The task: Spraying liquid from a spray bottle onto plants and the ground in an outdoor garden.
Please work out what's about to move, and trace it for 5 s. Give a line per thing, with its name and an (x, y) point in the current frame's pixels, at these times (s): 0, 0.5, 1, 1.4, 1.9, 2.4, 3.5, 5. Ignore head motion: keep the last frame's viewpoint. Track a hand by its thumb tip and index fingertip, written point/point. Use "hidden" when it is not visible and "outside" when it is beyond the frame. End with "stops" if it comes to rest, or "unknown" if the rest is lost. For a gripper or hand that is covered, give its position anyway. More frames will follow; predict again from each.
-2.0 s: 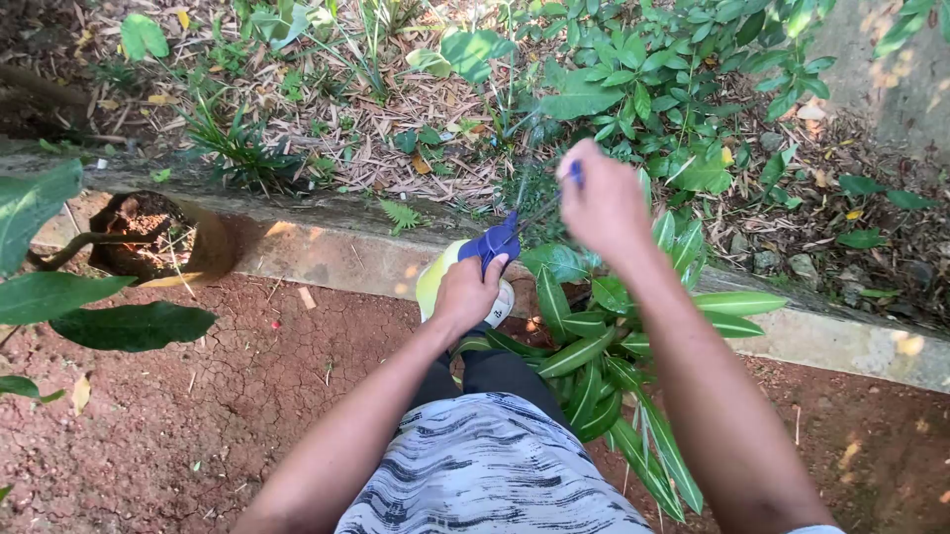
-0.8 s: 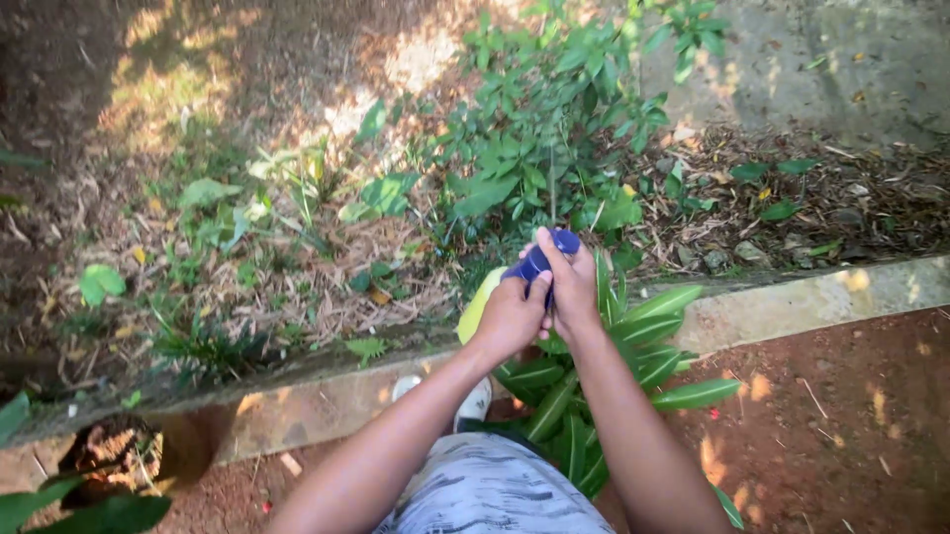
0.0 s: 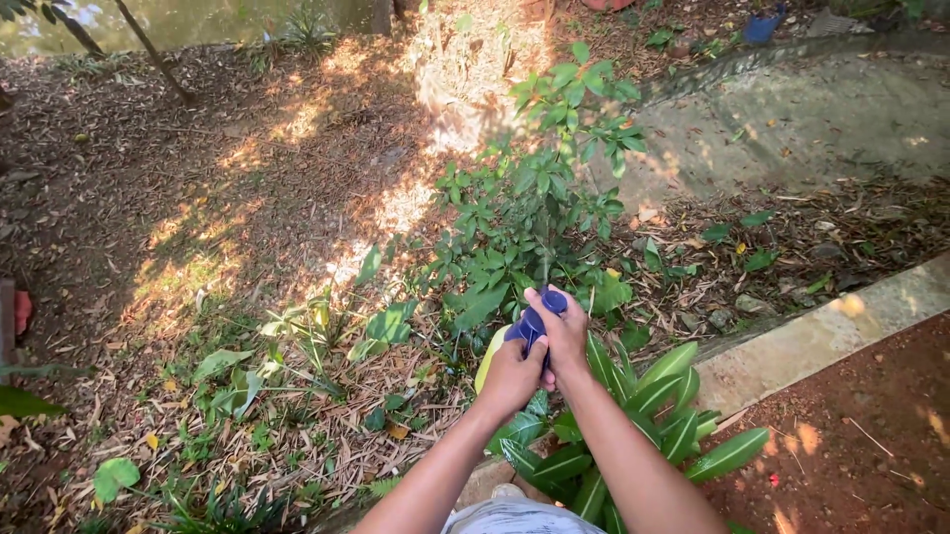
yellow pump spray bottle with blue top: (518, 335) (529, 332) (560, 300) (559, 265) (547, 247) (527, 242) (468, 179) (446, 301)
left hand: (544, 339)/(548, 359) (553, 335)/(553, 354) (595, 304)/(588, 315) (595, 256)/(584, 268) (570, 235)/(574, 267) (534, 225)/(550, 248) (451, 154)/(471, 168) (408, 304)/(425, 292)
right hand: (528, 295)/(533, 296) (534, 293)/(541, 295) (572, 256)/(579, 264) (570, 229)/(578, 238) (563, 205)/(569, 213) (522, 205)/(527, 213) (438, 120)/(448, 142) (389, 308)/(396, 314)

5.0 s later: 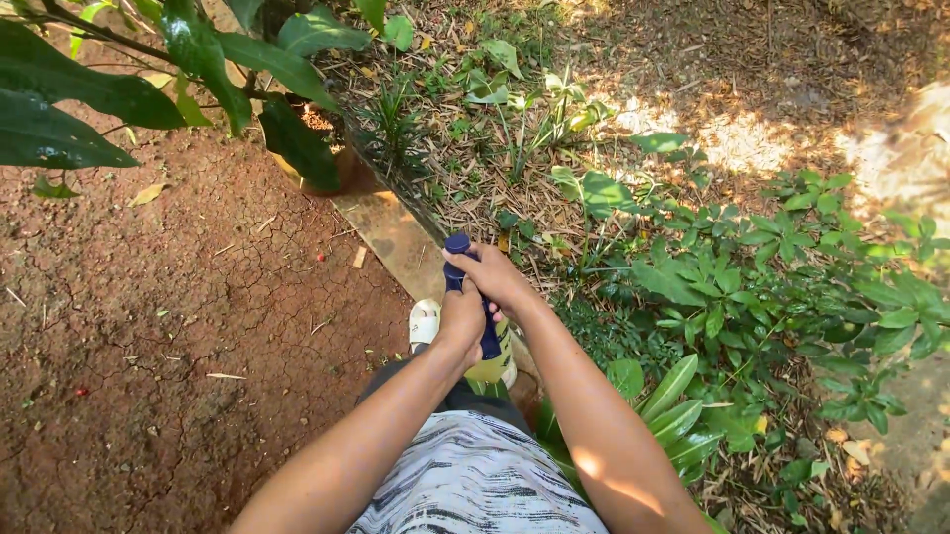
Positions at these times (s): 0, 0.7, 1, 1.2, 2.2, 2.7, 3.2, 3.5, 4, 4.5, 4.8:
yellow pump spray bottle with blue top: (478, 311) (466, 295) (473, 287) (478, 285) (461, 263) (475, 249) (479, 228) (485, 237) (488, 267) (504, 288) (500, 292)
left hand: (472, 272)/(490, 287) (476, 269)/(493, 298) (481, 260)/(497, 287) (489, 253)/(504, 279) (491, 257)/(482, 288) (502, 236)/(499, 266) (516, 217)/(508, 247) (529, 226)/(517, 258) (526, 261)/(516, 289) (539, 275)/(532, 305) (536, 280)/(528, 312)
right hand: (447, 252)/(453, 261) (461, 246)/(462, 260) (464, 236)/(467, 255) (471, 231)/(476, 250) (513, 172)/(521, 175) (536, 121)/(545, 125) (567, 104)/(576, 105) (538, 173)/(550, 173) (528, 217)/(544, 224) (558, 225)/(539, 225) (555, 235)/(537, 236)

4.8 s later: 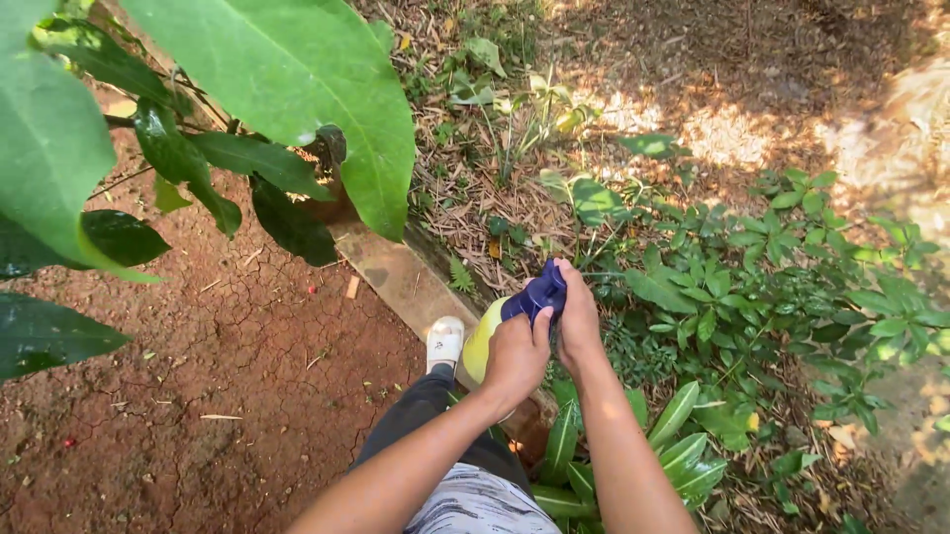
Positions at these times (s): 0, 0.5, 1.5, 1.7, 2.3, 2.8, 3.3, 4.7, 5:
yellow pump spray bottle with blue top: (511, 316) (508, 314) (629, 312) (640, 335) (665, 371) (658, 316) (608, 300) (524, 275) (521, 267)
left hand: (549, 310)/(536, 338) (547, 304)/(532, 333) (659, 325)/(631, 354) (663, 356)/(634, 373) (678, 389)/(650, 399) (672, 330)/(644, 352) (626, 297)/(612, 323) (542, 262)/(545, 286) (540, 261)/(542, 286)
right hand: (571, 266)/(552, 262) (573, 266)/(543, 266) (694, 295)/(673, 289) (702, 334)/(699, 319) (726, 379)/(709, 364) (709, 305)/(686, 311) (658, 261)/(633, 283) (534, 221)/(526, 246) (538, 220)/(528, 242)

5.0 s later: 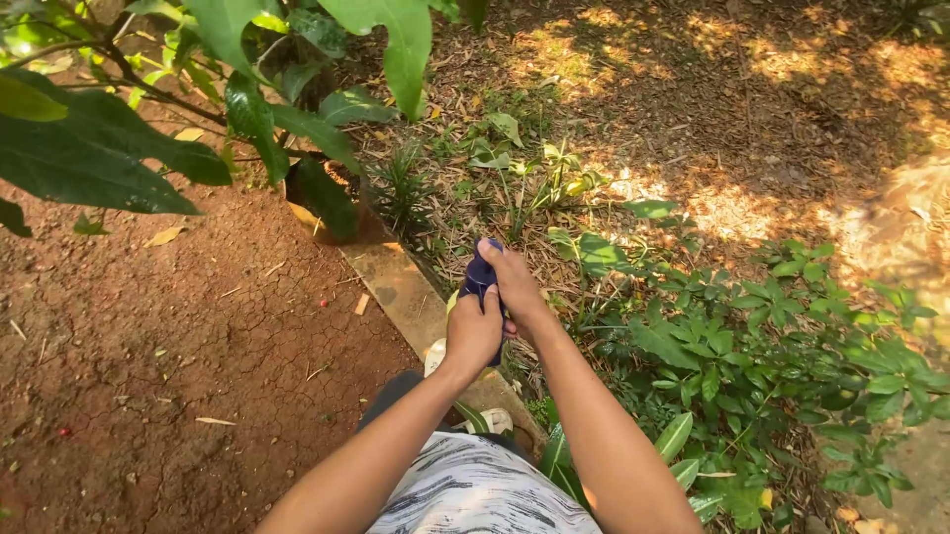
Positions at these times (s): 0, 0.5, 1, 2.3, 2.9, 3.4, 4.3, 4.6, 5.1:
yellow pump spray bottle with blue top: (478, 294) (481, 282) (481, 271) (485, 271) (485, 283) (544, 361) outside outside outside
left hand: (495, 286)/(503, 311) (500, 282)/(501, 306) (504, 275)/(503, 289) (508, 276)/(506, 295) (502, 289)/(497, 308) (552, 355)/(537, 384) outside outside outside
right hand: (485, 247)/(482, 270) (501, 244)/(492, 236) (509, 234)/(498, 228) (519, 239)/(501, 234) (517, 254)/(504, 250) (580, 334)/(580, 326) outside outside outside

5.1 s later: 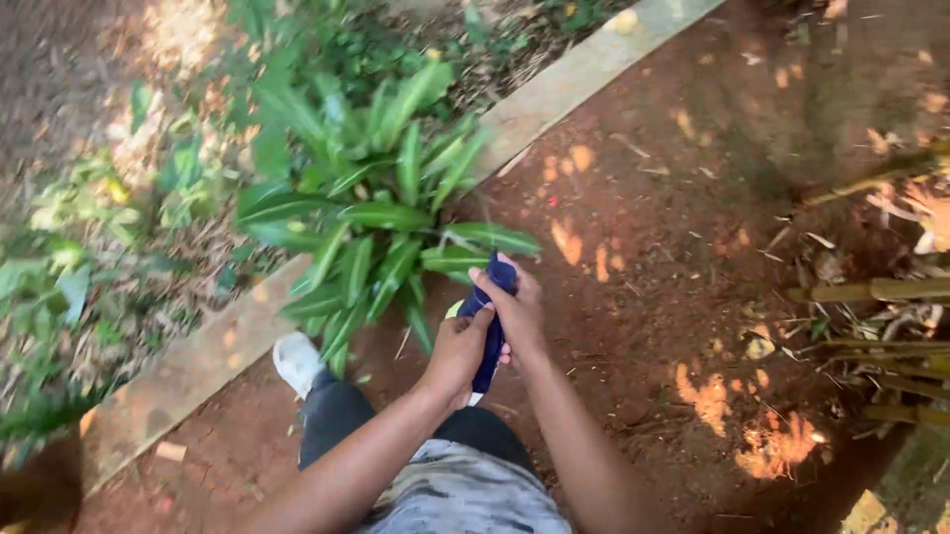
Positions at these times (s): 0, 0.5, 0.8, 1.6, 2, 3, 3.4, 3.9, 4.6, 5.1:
yellow pump spray bottle with blue top: (478, 319) (683, 270) (800, 222) (828, 35) outside outside outside outside outside outside
left hand: (490, 305)/(506, 324) (700, 282)/(706, 323) (821, 232)/(808, 289) (844, 49)/(825, 88) outside/(831, 27) outside outside outside outside outside
right hand: (472, 274)/(482, 277) (724, 233)/(750, 208) (844, 178)/(864, 152) outside/(873, 3) outside outside outside outside outside outside

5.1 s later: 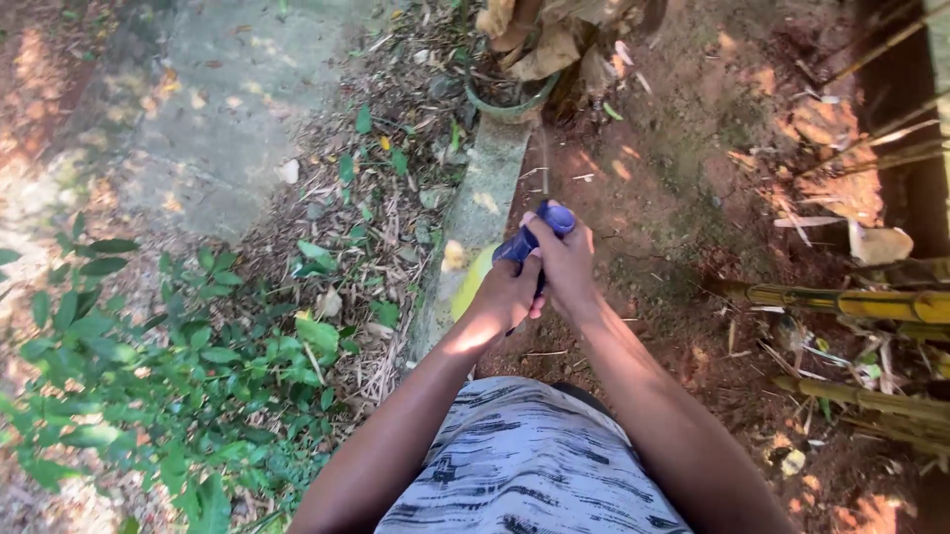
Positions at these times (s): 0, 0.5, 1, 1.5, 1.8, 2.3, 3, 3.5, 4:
yellow pump spray bottle with blue top: (506, 263) (522, 265) (502, 278) (496, 276) (505, 282) (570, 363) (585, 384) (590, 402) (607, 408)
left hand: (538, 252)/(542, 289) (559, 258)/(566, 284) (534, 274)/(539, 308) (526, 275)/(531, 303) (535, 283)/(531, 316) (610, 383)/(577, 393) (609, 393)/(590, 410) (612, 418)/(580, 425) (636, 427)/(601, 436)
right hand: (528, 218)/(531, 228) (548, 220)/(553, 217) (528, 235)/(538, 218) (517, 236)/(532, 219) (534, 245)/(541, 244) (635, 346)/(668, 352) (690, 364)/(683, 379) (748, 394)/(739, 399) (651, 405)/(667, 405)

